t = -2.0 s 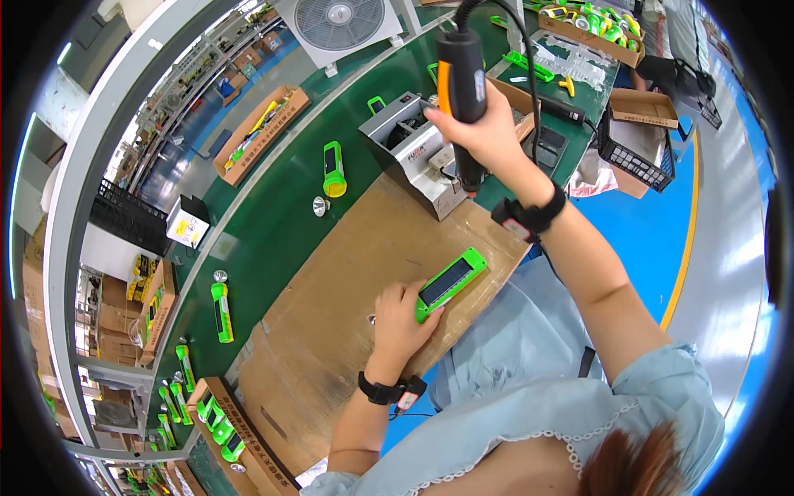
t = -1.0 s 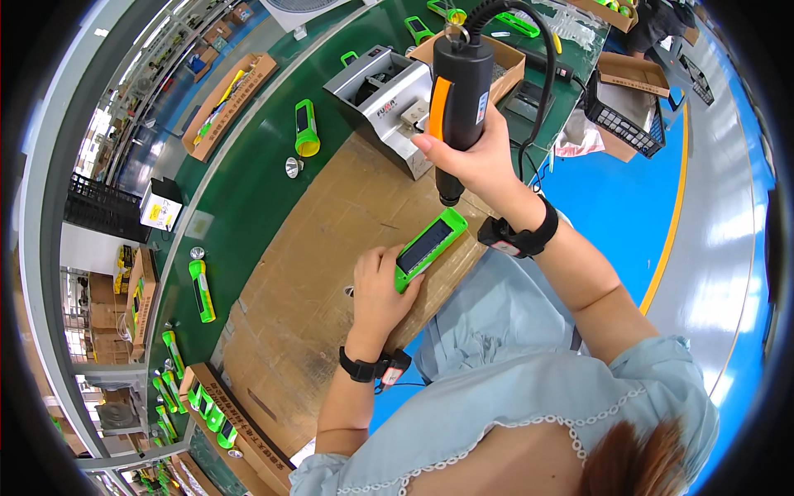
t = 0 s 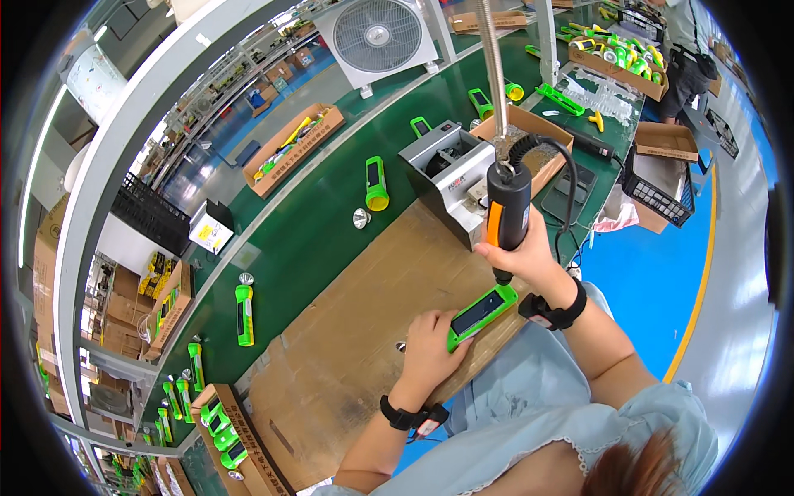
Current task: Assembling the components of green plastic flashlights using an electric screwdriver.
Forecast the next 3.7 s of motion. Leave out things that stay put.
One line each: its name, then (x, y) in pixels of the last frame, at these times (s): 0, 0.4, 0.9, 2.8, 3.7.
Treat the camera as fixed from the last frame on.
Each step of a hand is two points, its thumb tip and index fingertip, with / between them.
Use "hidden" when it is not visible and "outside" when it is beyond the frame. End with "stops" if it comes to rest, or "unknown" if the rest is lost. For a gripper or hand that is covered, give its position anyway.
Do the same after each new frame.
black and orange electric screwdriver: (506, 216) (506, 212) (507, 214) (507, 121) (560, 219)
right hand: (474, 250)/(484, 203) (472, 246)/(482, 204) (473, 248)/(484, 204) (471, 129)/(490, 113) (517, 242)/(534, 211)

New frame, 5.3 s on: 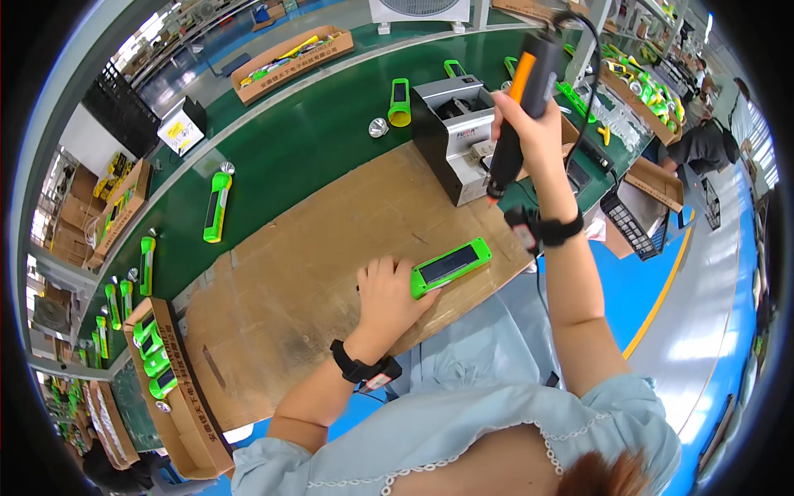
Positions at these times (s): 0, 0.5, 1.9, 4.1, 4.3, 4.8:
black and orange electric screwdriver: (525, 105) (482, 172) (553, 92) (481, 228) (469, 223) (433, 221)
green and yellow solar flashlight: (447, 267) (444, 267) (440, 258) (420, 271) (414, 271) (462, 251)
right hand: (494, 95)/(500, 96) (437, 185)/(449, 156) (514, 79)/(538, 78) (443, 243)/(464, 196) (427, 244)/(446, 202) (391, 261)/(416, 204)

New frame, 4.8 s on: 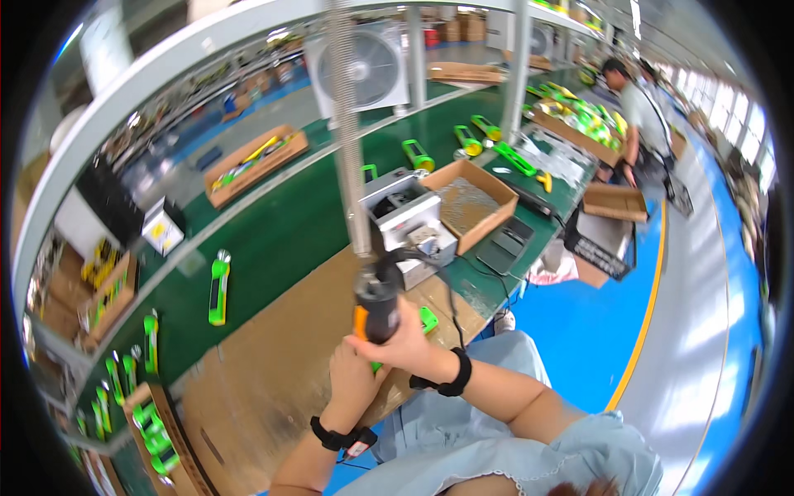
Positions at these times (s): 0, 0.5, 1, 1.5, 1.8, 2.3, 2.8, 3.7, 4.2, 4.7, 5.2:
black and orange electric screwdriver: (377, 306) (511, 275) (541, 312) (530, 293) (519, 279) (517, 255) (513, 227) (448, 187) (482, 232) (469, 249) (463, 254)
green and yellow solar flashlight: (419, 326) (400, 332) (356, 272) (348, 213) stops
green and yellow solar flashlight: (218, 291) (218, 291) (218, 291) (211, 290) (180, 306) (173, 316) (324, 341) (426, 390) (418, 369) stops
green and yellow solar flashlight: (151, 342) (151, 342) (151, 342) (151, 342) (151, 342) (160, 316) (303, 322) (330, 333) stops
left hand: (392, 364)/(375, 340) (378, 367)/(366, 341) (361, 304)/(343, 290) (265, 259)/(239, 258) (197, 312)/(184, 313) (199, 334)/(182, 330) (333, 375)/(316, 355) (418, 406)/(407, 369) (403, 388)/(384, 370) (403, 393)/(393, 372) (405, 395)/(396, 375)
right hand: (347, 342)/(362, 295) (479, 329)/(495, 254) (515, 331)/(535, 294) (516, 308)/(528, 266) (498, 297)/(516, 262) (496, 288)/(509, 264) (492, 236)/(502, 204) (422, 194)/(436, 177) (447, 258)/(457, 231) (430, 271)/(444, 249) (427, 275)/(442, 253)

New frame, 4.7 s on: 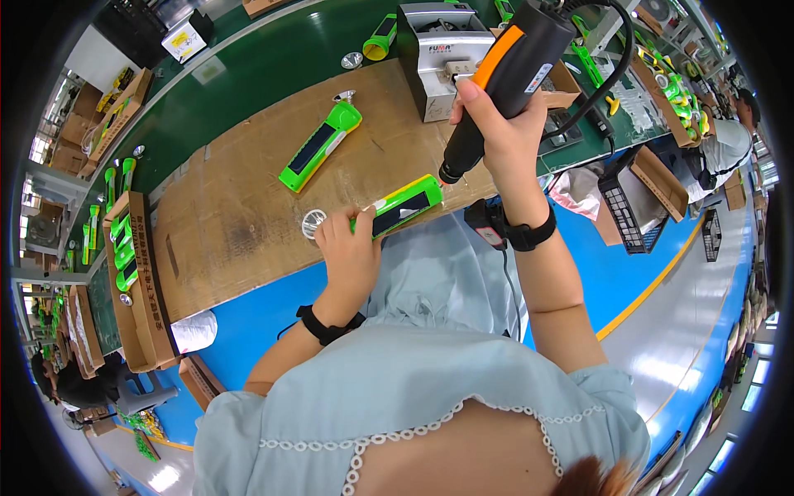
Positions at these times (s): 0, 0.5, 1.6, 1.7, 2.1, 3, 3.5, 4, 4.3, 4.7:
black and orange electric screwdriver: (509, 84) (499, 87) (469, 86) (463, 90) (467, 92) (520, 12) (545, 136) (535, 123) (525, 115) (525, 121)
green and yellow solar flashlight: (399, 207) (396, 209) (387, 196) (386, 193) (388, 188) (384, 180) (385, 176) (391, 175) stops
left hand: (376, 238)/(372, 209) (377, 241)/(374, 213) (378, 225)/(365, 197) (380, 226)/(367, 197) (383, 224)/(373, 192) (380, 220)/(379, 185) stops
right hand: (452, 87)/(478, 75) (446, 90)/(474, 80) (417, 101)/(448, 76) (417, 107)/(440, 82) (417, 111)/(439, 83) outside/(507, 3) (493, 117)/(531, 95) (477, 112)/(513, 99) (469, 103)/(503, 93) (469, 111)/(500, 99)

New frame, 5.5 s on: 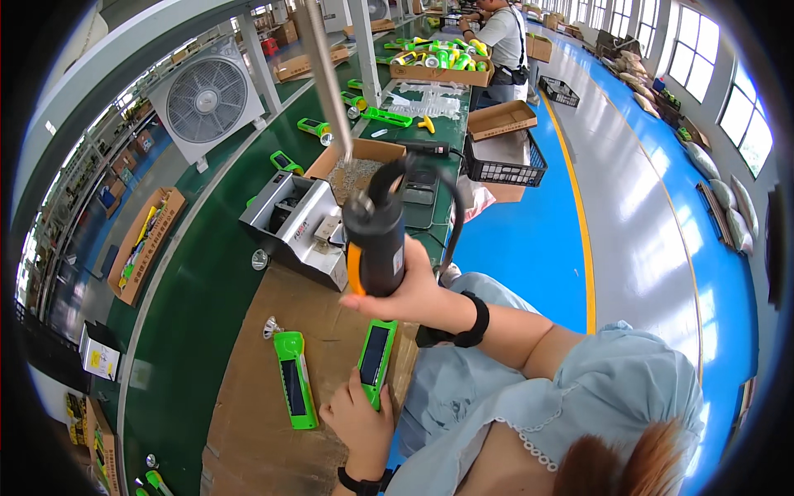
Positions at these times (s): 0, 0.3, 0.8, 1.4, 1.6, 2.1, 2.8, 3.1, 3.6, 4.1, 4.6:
black and orange electric screwdriver: (375, 248) (351, 157) (326, 146) (363, 154) (338, 152) (371, 264) (320, 319) (326, 317) (385, 263) (347, 153) (402, 332)
green and yellow solar flashlight: (375, 356) (380, 354) (381, 351) (381, 352) (384, 352) (382, 358) (384, 370) (382, 373) (381, 355) (384, 350) (385, 349)
left hand: (385, 390)/(355, 372) (387, 386)/(359, 368) (388, 387)/(359, 370) (387, 387)/(353, 368) (390, 388)/(356, 369) (387, 388)/(345, 369) (389, 388)/(340, 368) (386, 386)/(337, 368) (389, 388)/(347, 369) (389, 387)/(359, 374) (389, 384)/(357, 372)
right hand: (344, 303)/(350, 242) (307, 184)/(330, 154) (290, 162)/(312, 142) (321, 161)/(337, 155) (304, 157)/(326, 146) (348, 265)/(348, 231) (304, 354)/(299, 313) (312, 372)/(301, 330) (389, 259)/(356, 209) (314, 146)/(333, 134) (413, 338)/(376, 267)

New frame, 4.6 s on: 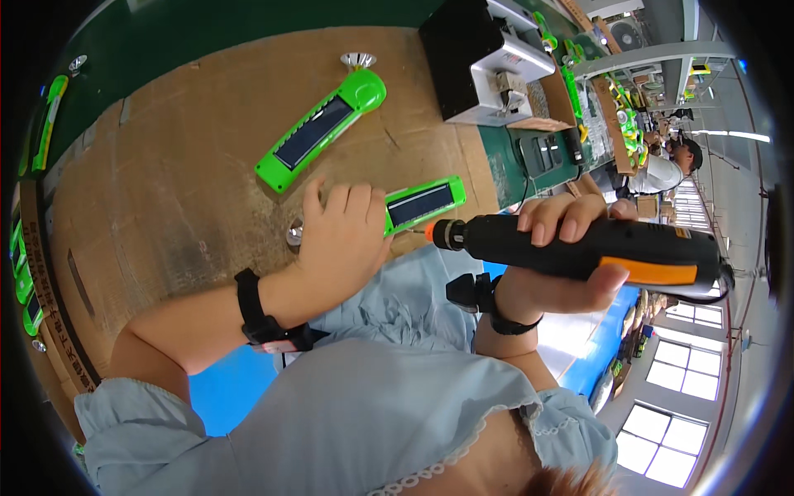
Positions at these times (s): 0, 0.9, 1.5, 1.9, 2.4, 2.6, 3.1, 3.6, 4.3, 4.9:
black and orange electric screwdriver: (583, 250) (556, 230) (673, 296) (604, 241) (582, 214) (582, 222) (600, 195) (608, 80) (616, 175) (604, 159)
green and yellow solar flashlight: (418, 205) (416, 202) (385, 144) (392, 1) (392, 1) outside outside stops
green and yellow solar flashlight: (319, 129) (319, 129) (319, 129) (319, 129) (319, 129) (319, 129) (355, 180) (394, 208) (393, 194) (392, 193)
left hand: (383, 236)/(381, 194) (374, 242)/(375, 193) (369, 200)/(360, 167) (347, 78)/(332, 44) (356, 81)/(334, 71) (390, 48)/(385, 42) (335, 114)/(367, 99) (362, 223)/(367, 182) (352, 212)/(360, 175) (349, 209)/(359, 175)
right hand: (633, 282)/(625, 196) (500, 248)/(541, 186) (643, 359)/(662, 254) (572, 247)/(593, 213) (546, 216)/(572, 186) (546, 234)/(569, 194) (570, 187)/(590, 167) (589, 54)/(606, 61) (591, 145)/(596, 133) (571, 129)/(578, 129)

